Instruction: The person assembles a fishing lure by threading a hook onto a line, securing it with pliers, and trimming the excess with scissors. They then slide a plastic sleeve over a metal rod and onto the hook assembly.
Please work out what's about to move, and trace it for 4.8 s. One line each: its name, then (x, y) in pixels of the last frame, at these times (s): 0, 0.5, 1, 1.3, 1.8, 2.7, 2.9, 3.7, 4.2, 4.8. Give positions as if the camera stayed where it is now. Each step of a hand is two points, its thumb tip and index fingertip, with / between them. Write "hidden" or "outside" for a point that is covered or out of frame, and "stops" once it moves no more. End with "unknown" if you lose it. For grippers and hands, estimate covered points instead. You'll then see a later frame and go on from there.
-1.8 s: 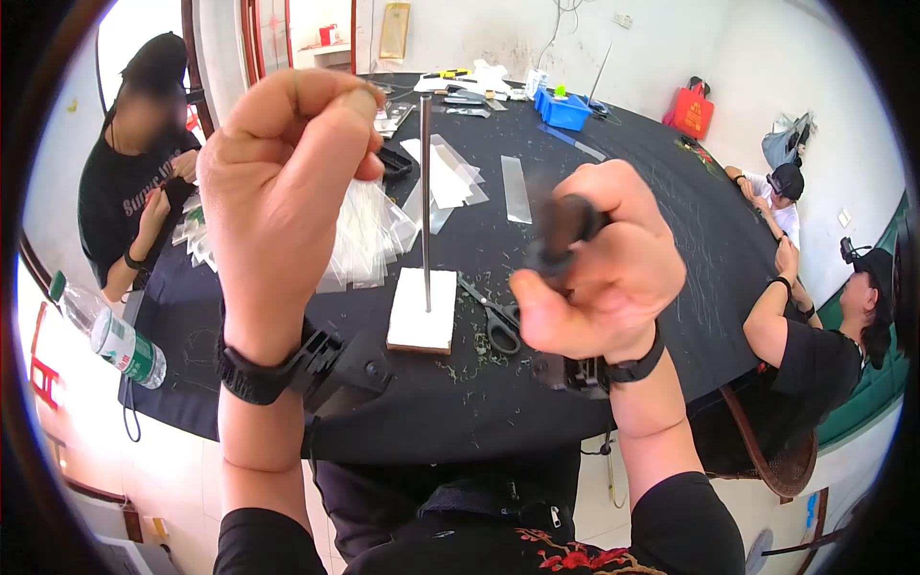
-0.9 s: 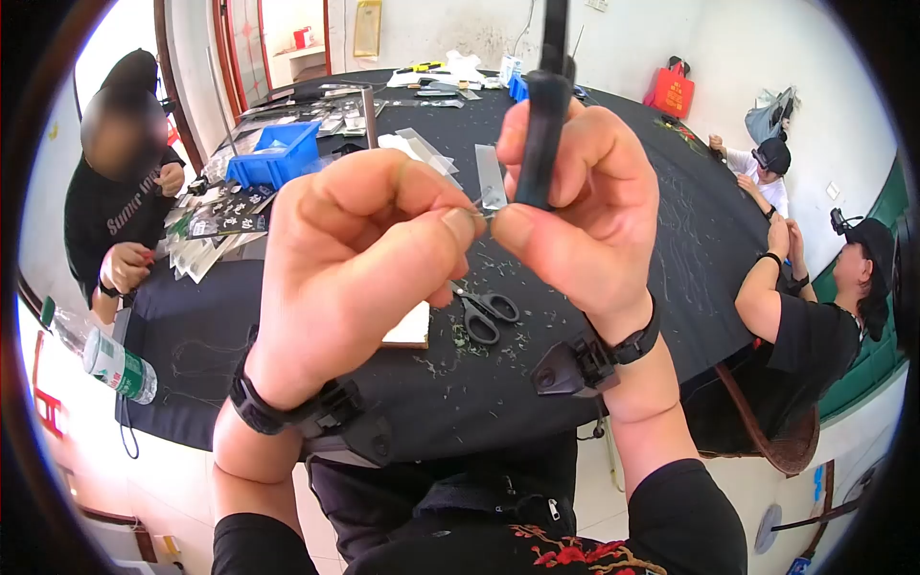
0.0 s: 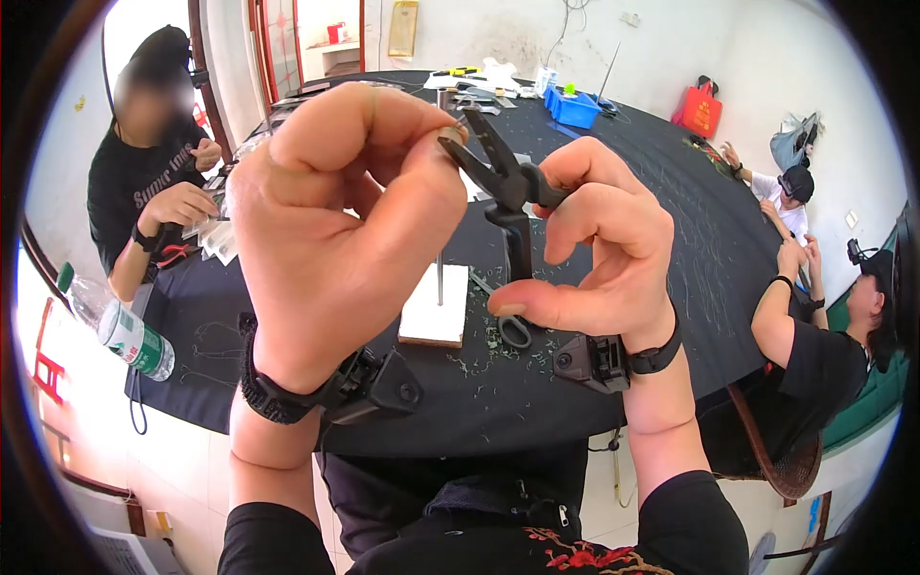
black pliers with blue-tipped handles: (515, 190) (528, 188) (514, 188) (520, 177) (521, 172) (535, 180) (522, 180) (516, 354) (524, 182) (543, 194)
small metal fishing hooks on green line: (463, 124) (471, 113) (434, 72) (450, 83) (473, 104) (469, 101) (474, 106) (425, 84) (481, 108) (500, 124)
left hand: (417, 138)/(435, 123) (428, 134)/(439, 115) (389, 91)/(407, 70) (412, 109)/(428, 84) (441, 127)/(454, 107) (427, 111)/(441, 91) (435, 124)/(449, 104) (398, 97)/(410, 91) (444, 120)/(458, 105) (452, 146)/(462, 124)
right hand: (505, 305)/(567, 260) (524, 251)/(587, 263) (502, 286)/(558, 262) (503, 282)/(557, 241) (510, 258)/(578, 250) (507, 292)/(564, 248) (503, 284)/(567, 250) (503, 377)/(577, 341) (512, 280)/(584, 258) (540, 255)/(599, 265)

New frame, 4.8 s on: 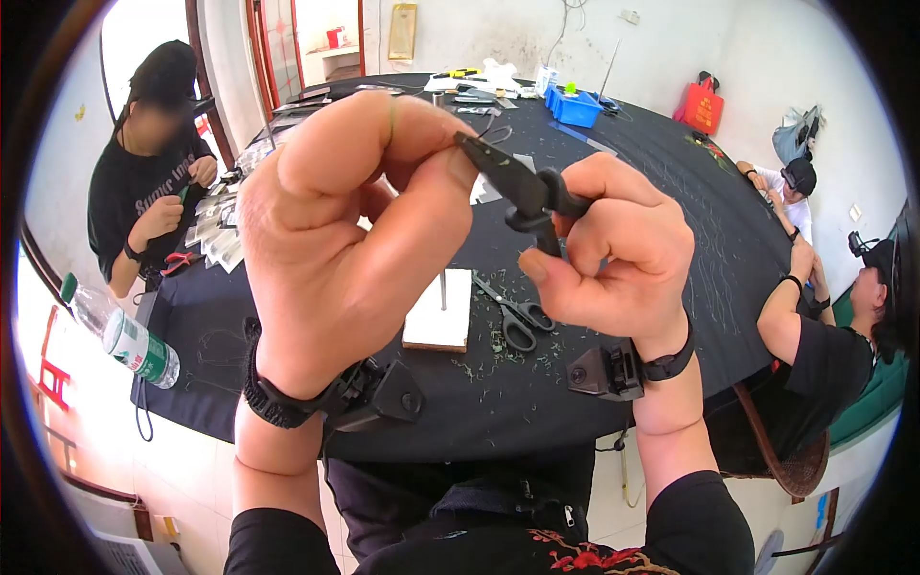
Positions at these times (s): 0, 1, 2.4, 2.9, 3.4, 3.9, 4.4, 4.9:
black pliers with blue-tipped handles: (536, 198) (645, 140) (524, 193) (515, 196) (527, 326) (530, 191) (524, 193) (536, 266)
small metal fishing hooks on green line: (486, 129) (552, 218) (442, 120) (452, 125) (412, 97) (451, 115) (461, 127) (448, 121)
left hand: (437, 154)/(447, 131) (533, 230)/(532, 247) (415, 136)/(430, 132) (425, 156)/(435, 139) (385, 112)/(394, 105) (404, 145)/(420, 128) (429, 161)/(436, 136) (406, 129)/(407, 120)
right hand: (535, 261)/(595, 271) (595, 250)/(658, 236) (513, 308)/(577, 276) (509, 302)/(582, 271) (518, 356)/(588, 328) (518, 308)/(575, 266) (520, 277)/(592, 270) (526, 319)/(586, 317)

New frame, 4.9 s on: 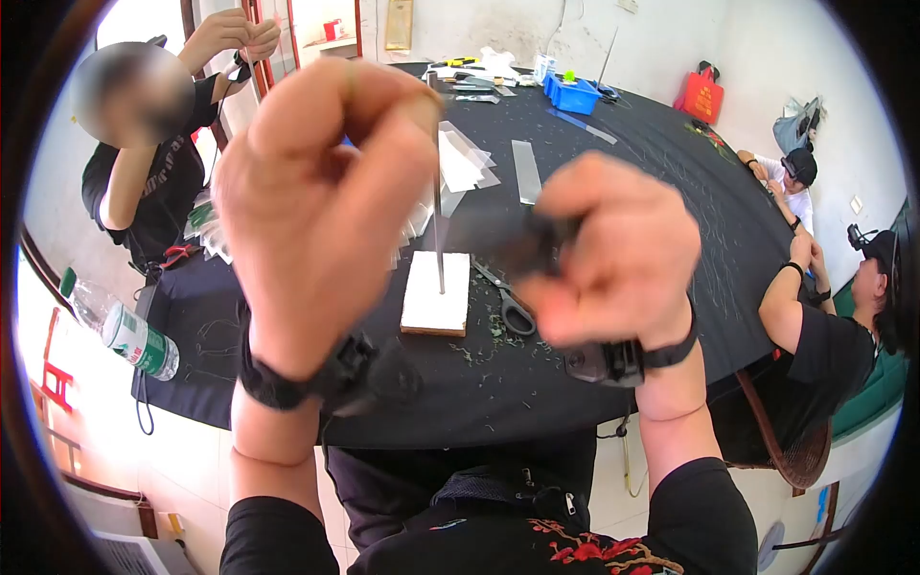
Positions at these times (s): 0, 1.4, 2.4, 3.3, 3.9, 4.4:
black pliers with blue-tipped handles: (532, 237) (532, 191) (515, 167) (563, 178) (578, 260) (579, 242)
small metal fishing hooks on green line: (440, 92) (475, 102) (461, 101) (402, 63) (527, 157) (539, 179)
left hand: (398, 101)/(399, 93) (425, 132)/(429, 119) (435, 132)/(437, 109) (374, 81)/(397, 83) (483, 189)/(491, 181) (500, 210)/(496, 205)
right hand: (523, 292)/(584, 289) (531, 249)/(591, 255) (521, 238)/(600, 239) (545, 301)/(609, 280) (550, 369)/(623, 340) (567, 329)/(630, 323)

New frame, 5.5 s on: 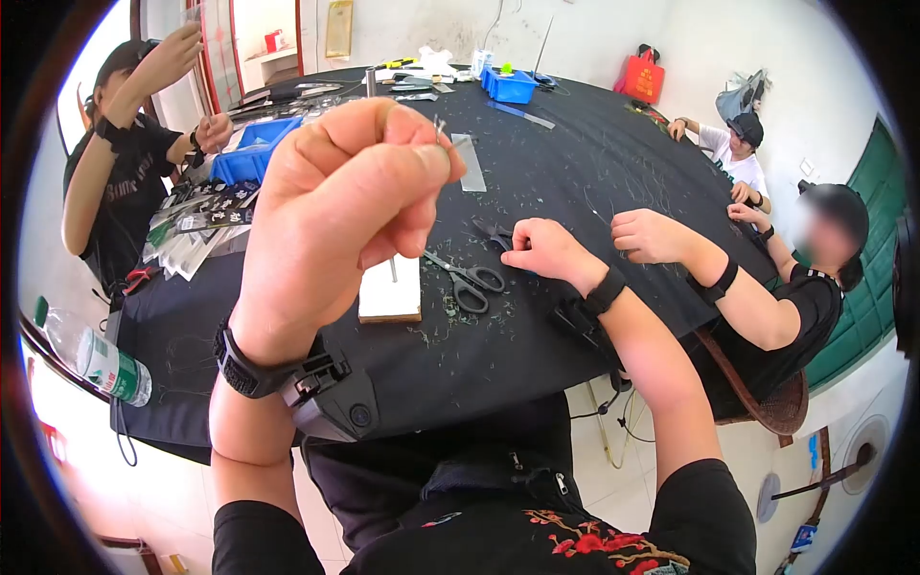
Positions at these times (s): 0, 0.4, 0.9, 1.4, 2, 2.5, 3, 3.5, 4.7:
black pliers with blue-tipped handles: (503, 239) (522, 257) stops
black scissors: (460, 276) (460, 276) (460, 276) (464, 280) (464, 227) (522, 164) (447, 385) hidden hidden
small metal fishing hooks on green line: (438, 129) (507, 206) (503, 198) hidden hidden (441, 119) (509, 211) hidden (426, 319)
left hand: (420, 150)/(420, 155) (485, 213)/(482, 224) (478, 197)/(485, 207) (380, 143)/(400, 140) (354, 131)/(369, 116) (414, 129)/(425, 127) (489, 210)/(490, 207) (492, 241)/(508, 213) (396, 323)/(408, 320)
right hand: (510, 255)/(527, 249) (528, 220)/(501, 147) (519, 208)/(508, 189) (465, 271)/(468, 253) (481, 231)/(479, 226) (493, 213)/(506, 152) (481, 218)/(454, 223) (453, 464)/(436, 446) (470, 414)/(460, 399)

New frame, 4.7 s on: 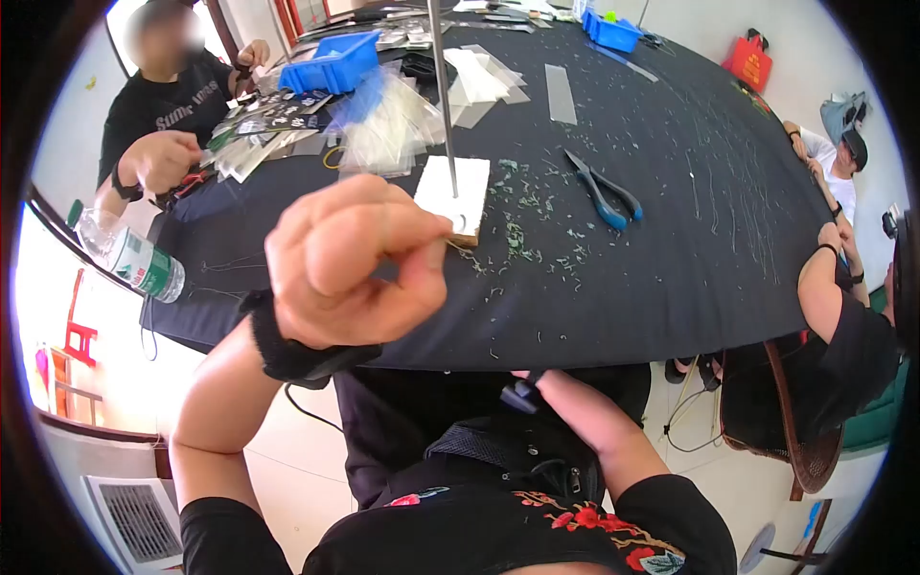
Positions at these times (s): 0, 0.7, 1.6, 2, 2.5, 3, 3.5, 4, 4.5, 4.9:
black scissors: hidden (741, 211) (572, 49) (596, 84) outside outside outside outside (542, 1) (540, 2)
small metal fishing hooks on green line: (459, 226) (709, 152) outside (589, 21) outside outside outside outside outside outside
left hand: (420, 227)/(430, 220) (665, 158)/(680, 144) (531, 5)/outside (551, 37)/(546, 25) outside outside outside outside outside outside
right hand: (514, 366)/(508, 348) (714, 245)/(773, 160) (510, 411)/(502, 396) (537, 424)/(535, 414) (517, 112)/(513, 18) (498, 13)/outside (533, 115)/outside (512, 69)/outside (520, 62)/outside (527, 54)/outside

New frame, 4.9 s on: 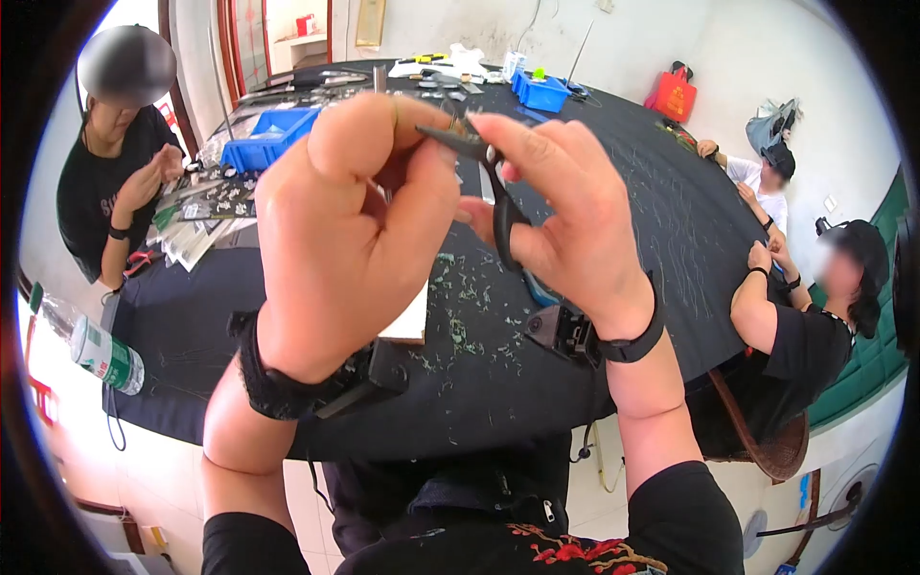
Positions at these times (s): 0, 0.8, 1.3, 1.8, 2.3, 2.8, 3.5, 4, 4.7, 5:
black scissors: (490, 162) (483, 172) (478, 176) (479, 179) (480, 181) (494, 185) (483, 190) (527, 186) (615, 184) (622, 188)
small metal fishing hooks on green line: (459, 119) (453, 126) (442, 125) (437, 126) (430, 126) (460, 136) (454, 141) (440, 136) (500, 182) (475, 154)
left hand: (420, 149)/(429, 125) (429, 150)/(430, 141) (410, 150)/(413, 135) (407, 149)/(410, 138) (406, 150)/(409, 152) (428, 161)/(434, 154) (429, 165)/(427, 156) (425, 161)/(413, 162) (469, 196)/(479, 194) (446, 175)/(450, 169)
right hand: (473, 205)/(480, 127) (478, 214)/(471, 139) (470, 219)/(467, 142) (490, 224)/(471, 155) (466, 230)/(472, 153) (476, 274)/(475, 134) (458, 267)/(474, 152) (468, 246)/(493, 134) (508, 198)/(544, 125) (500, 218)/(535, 136)

